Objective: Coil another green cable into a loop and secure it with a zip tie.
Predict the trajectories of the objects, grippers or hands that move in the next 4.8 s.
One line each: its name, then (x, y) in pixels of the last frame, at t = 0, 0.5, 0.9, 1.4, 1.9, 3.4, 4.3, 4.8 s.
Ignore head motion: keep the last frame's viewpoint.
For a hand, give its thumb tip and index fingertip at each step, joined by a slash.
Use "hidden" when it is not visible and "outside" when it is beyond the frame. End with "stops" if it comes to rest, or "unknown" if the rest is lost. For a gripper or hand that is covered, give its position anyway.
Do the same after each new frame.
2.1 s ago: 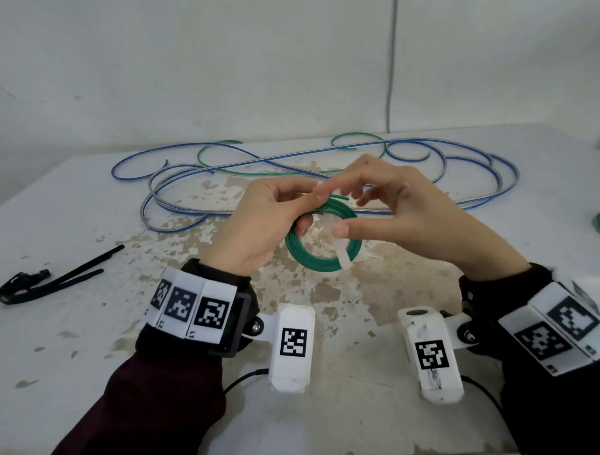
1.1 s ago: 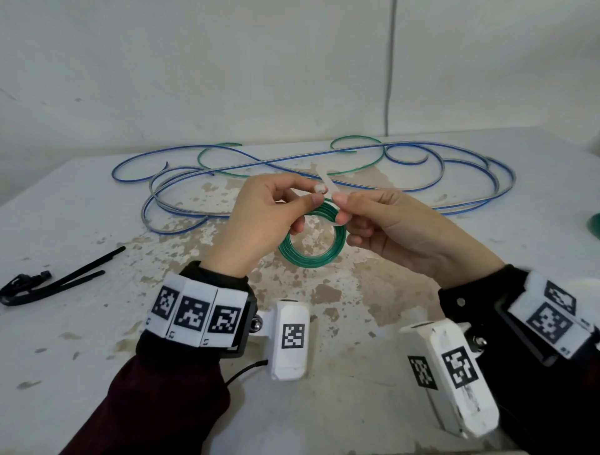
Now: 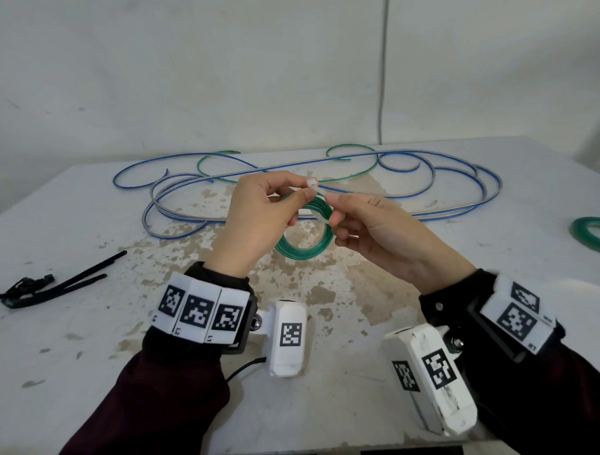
green coiled cable: (303, 228) (303, 233) (301, 231) (302, 233) (313, 260) (324, 254) (314, 255) (321, 246)
white zip tie: (317, 195) (319, 199) (321, 196) (321, 197) (333, 226) (351, 196) (339, 195) (360, 179)
left hand: (310, 186)/(316, 180) (311, 192)/(314, 186) (314, 192)/(323, 187) (314, 198)/(326, 193) (331, 222)/(338, 219) (327, 222)/(341, 221) (320, 209)/(328, 214) (344, 202)/(350, 212)
right hand: (325, 197)/(335, 223) (323, 203)/(330, 231) (320, 198)/(321, 232) (317, 204)/(315, 234) (332, 199)/(339, 212) (338, 195)/(335, 203) (327, 202)/(333, 213) (340, 185)/(348, 199)

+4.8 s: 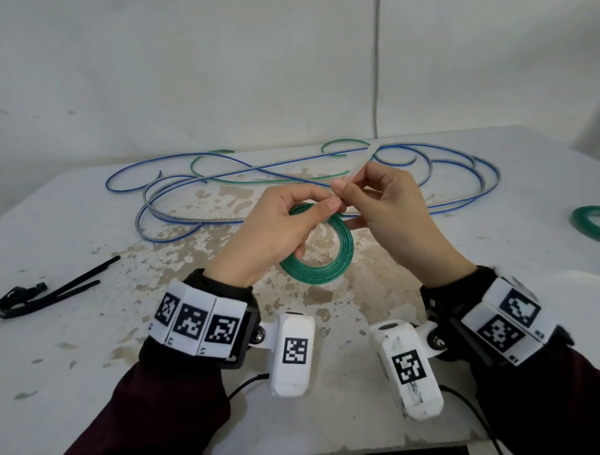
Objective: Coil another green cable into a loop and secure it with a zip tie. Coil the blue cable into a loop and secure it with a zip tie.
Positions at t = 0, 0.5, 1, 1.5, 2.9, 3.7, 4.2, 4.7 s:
green coiled cable: (316, 245) (336, 246) (316, 250) (326, 255) outside outside outside outside
white zip tie: (353, 175) (358, 179) (347, 184) (353, 177) outside outside hidden hidden
left hand: (338, 200)/(345, 210) (332, 213)/(352, 205) (332, 212)/(344, 211) (349, 212)/(346, 216) (436, 192)/(447, 193) (422, 197)/(434, 199) (423, 197)/(434, 198) (279, 199)/(283, 203)
right hand: (333, 182)/(342, 196) (345, 179)/(347, 193) (335, 182)/(344, 197) (336, 179)/(348, 197) outside outside outside (323, 210)/(320, 204)

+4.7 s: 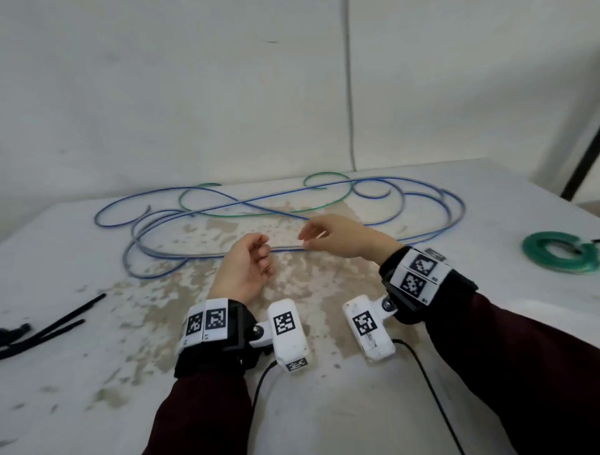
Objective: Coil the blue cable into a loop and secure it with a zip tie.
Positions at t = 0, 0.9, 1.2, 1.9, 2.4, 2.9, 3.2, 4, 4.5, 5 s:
blue cable: (291, 249) (256, 248) (249, 245) (257, 129) (326, 98) (336, 97) (310, 145) (279, 122) (276, 101) (287, 117)
left hand: (262, 236)/(265, 241) (224, 243)/(235, 246) (228, 244)/(234, 248) (213, 241)/(221, 247) (193, 228)/(201, 253) (261, 210)/(248, 199) (220, 149)/(211, 173) (247, 115)/(249, 138) (226, 153)/(240, 170) (284, 131)/(296, 138)
right hand: (303, 245)/(300, 239) (261, 235)/(261, 245) (249, 244)/(251, 246) (268, 137)/(260, 142) (346, 119)/(338, 125) (362, 111)/(350, 120) (352, 180)/(341, 191) (271, 123)/(293, 158) (316, 104)/(320, 146) (314, 113)/(299, 127)

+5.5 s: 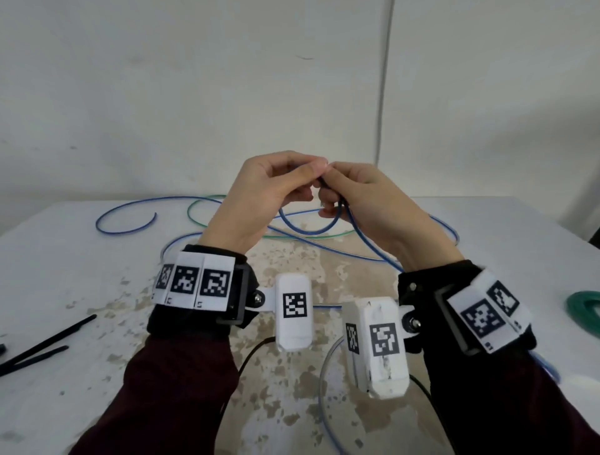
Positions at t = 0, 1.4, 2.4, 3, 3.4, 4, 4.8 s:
blue cable: (311, 205) (323, 199) (328, 183) (313, 180) (323, 184) (312, 173) (326, 179)
left hand: (319, 165)/(327, 165) (318, 167)/(314, 197) (312, 152)/(321, 172) (295, 141)/(298, 171) (310, 147)/(311, 178) (291, 117)/(291, 163) (309, 130)/(305, 173)
right hand: (317, 165)/(309, 187) (327, 153)/(321, 189) (342, 144)/(338, 182) (337, 151)/(322, 185) (340, 141)/(340, 181) (336, 143)/(319, 181) (343, 137)/(347, 175)

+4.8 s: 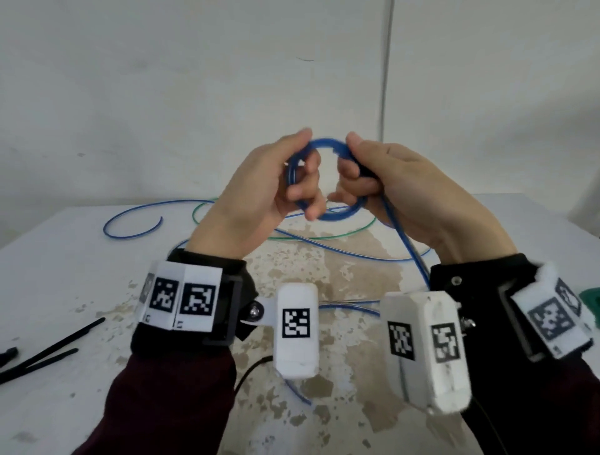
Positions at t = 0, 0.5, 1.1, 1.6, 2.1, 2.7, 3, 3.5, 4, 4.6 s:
blue cable: (327, 179) (328, 207) (324, 208) (339, 204) (330, 197) (283, 156) (294, 159) (299, 173) (302, 215) (302, 163)
left hand: (309, 131)/(306, 173) (316, 160)/(322, 193) (326, 166)/(325, 202) (327, 170)/(332, 198) (318, 157)/(320, 184) (251, 116)/(260, 143) (262, 119)/(271, 147) (285, 132)/(285, 164) (326, 179)/(310, 207) (284, 115)/(287, 153)
right hand: (344, 137)/(348, 174) (331, 160)/(332, 200) (334, 160)/(335, 196) (338, 157)/(342, 195) (333, 148)/(331, 189) (325, 188)/(316, 181) (310, 191)/(309, 189) (359, 118)/(326, 155) (330, 154)/(337, 189) (342, 147)/(314, 173)

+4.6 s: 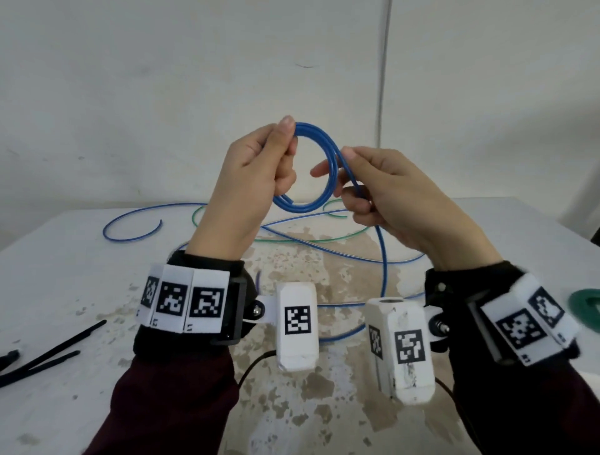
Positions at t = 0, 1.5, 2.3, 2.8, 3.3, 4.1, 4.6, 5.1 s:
blue cable: (305, 168) (316, 174) (313, 175) (323, 182) (305, 166) (330, 198) (338, 204) (340, 196)
left hand: (287, 122)/(290, 158) (296, 133)/(301, 169) (293, 139)/(299, 170) (306, 141)/(310, 181) (280, 123)/(291, 161) (322, 172)/(333, 187) (318, 181)/(339, 191) (325, 157)/(330, 185)
right hand: (343, 152)/(316, 177) (340, 145)/(315, 174) (338, 147)/(323, 181) (341, 142)/(336, 179) (344, 147)/(315, 171) (336, 151)/(331, 185) (340, 158)/(335, 192) (356, 151)/(331, 181)

